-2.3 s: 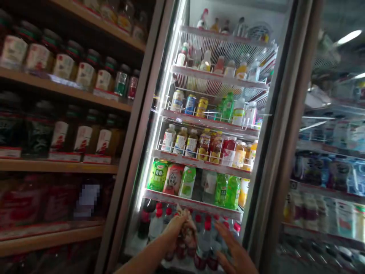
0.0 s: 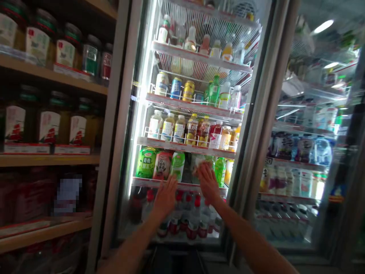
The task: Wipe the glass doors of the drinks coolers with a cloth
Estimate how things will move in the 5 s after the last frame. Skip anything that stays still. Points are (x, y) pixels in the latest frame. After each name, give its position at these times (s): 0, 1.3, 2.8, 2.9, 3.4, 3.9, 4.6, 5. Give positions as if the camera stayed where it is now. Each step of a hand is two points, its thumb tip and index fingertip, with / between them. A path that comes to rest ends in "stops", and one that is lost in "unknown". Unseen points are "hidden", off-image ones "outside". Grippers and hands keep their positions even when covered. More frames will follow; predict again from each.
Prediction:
patterned cleaning cloth: (200, 166) (129, 163) (196, 185) (201, 176) (219, 192) (230, 200) (198, 185) (191, 177)
left hand: (173, 192)/(178, 179) (113, 198)/(114, 182) (171, 207)/(177, 192) (173, 209)/(177, 193) (177, 209)/(184, 194) (174, 205)/(178, 189) (169, 206)/(175, 191) (167, 208)/(173, 193)
right hand: (201, 181)/(195, 171) (129, 177)/(122, 169) (196, 197)/(190, 189) (200, 193)/(194, 183) (218, 199)/(213, 186) (226, 204)/(227, 191) (199, 199)/(193, 187) (190, 193)/(184, 181)

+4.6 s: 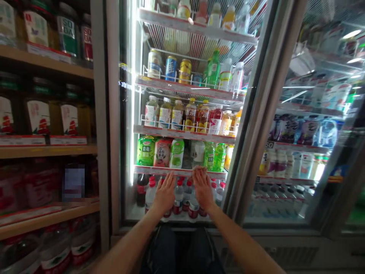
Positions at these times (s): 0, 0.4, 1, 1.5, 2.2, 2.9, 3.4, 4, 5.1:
patterned cleaning cloth: (198, 173) (191, 166) (181, 169) (172, 151) (153, 163) (129, 163) (163, 164) (201, 152) (227, 181)
left hand: (170, 193)/(176, 179) (168, 195)/(174, 181) (157, 187)/(160, 172) (151, 182)/(152, 167) (129, 179)/(128, 164) (119, 178)/(117, 163) (143, 174)/(145, 158) (167, 174)/(168, 158) (168, 178)/(170, 162)
right hand: (199, 186)/(194, 175) (190, 180)/(185, 170) (180, 180)/(173, 171) (171, 167)/(163, 157) (152, 169)/(145, 164) (129, 172)/(123, 164) (165, 169)/(157, 164) (199, 163)/(195, 154) (225, 183)/(227, 172)

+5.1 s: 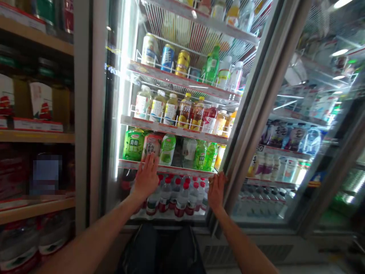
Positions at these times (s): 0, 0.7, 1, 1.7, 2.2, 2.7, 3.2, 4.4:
patterned cleaning cloth: (216, 180) (190, 157) (183, 151) (155, 175) (144, 159) (125, 135) (117, 132) (186, 142)
left hand: (155, 173)/(159, 157) (154, 176)/(158, 159) (152, 178)/(157, 163) (133, 180)/(137, 164) (117, 176)/(118, 159) (112, 175)/(111, 158) (100, 161)/(92, 144) (153, 155)/(157, 140)
right hand: (213, 181)/(217, 170) (189, 168)/(184, 158) (180, 164)/(174, 154) (158, 179)/(149, 175) (143, 171)/(135, 164) (122, 146)/(117, 139) (114, 145)/(110, 140) (184, 151)/(179, 143)

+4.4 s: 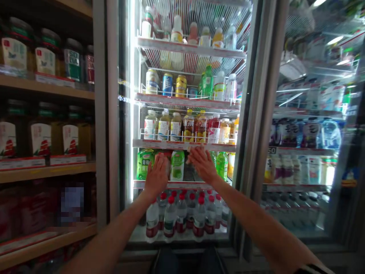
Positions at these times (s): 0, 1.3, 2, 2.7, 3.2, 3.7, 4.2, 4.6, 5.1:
patterned cleaning cloth: (194, 156) (240, 152) (202, 184) (220, 171) (231, 186) (209, 183) (188, 171) (171, 162) (158, 163)
left hand: (164, 173)/(167, 158) (165, 174)/(168, 159) (167, 182)/(171, 166) (170, 191)/(174, 176) (171, 194)/(175, 179) (181, 196)/(184, 181) unknown
right hand: (194, 166)/(187, 158) (233, 159)/(233, 149) (204, 190)/(197, 183) (218, 181)/(214, 170) (229, 186)/(227, 175) (212, 186)/(212, 173) (193, 182)/(194, 166) (209, 174)/(206, 160) (213, 179)/(208, 165)

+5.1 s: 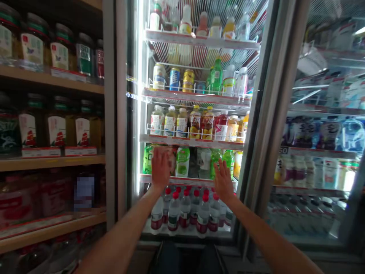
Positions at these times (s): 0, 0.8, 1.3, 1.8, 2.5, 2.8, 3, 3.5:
patterned cleaning cloth: (164, 158) (174, 165) (178, 174) (180, 185) (179, 188) (142, 171) (170, 170) (165, 160)
left hand: (168, 164)/(168, 153) (173, 171)/(178, 163) (172, 181)/(182, 174) (175, 192)/(185, 184) (177, 196)/(187, 188) (149, 178)/(151, 166) (169, 178)/(175, 166) (166, 169)/(167, 158)
right hand: (218, 177)/(214, 162) (219, 179)/(214, 164) (218, 179)/(215, 164) (216, 180)/(215, 165) (217, 182)/(215, 167) stops

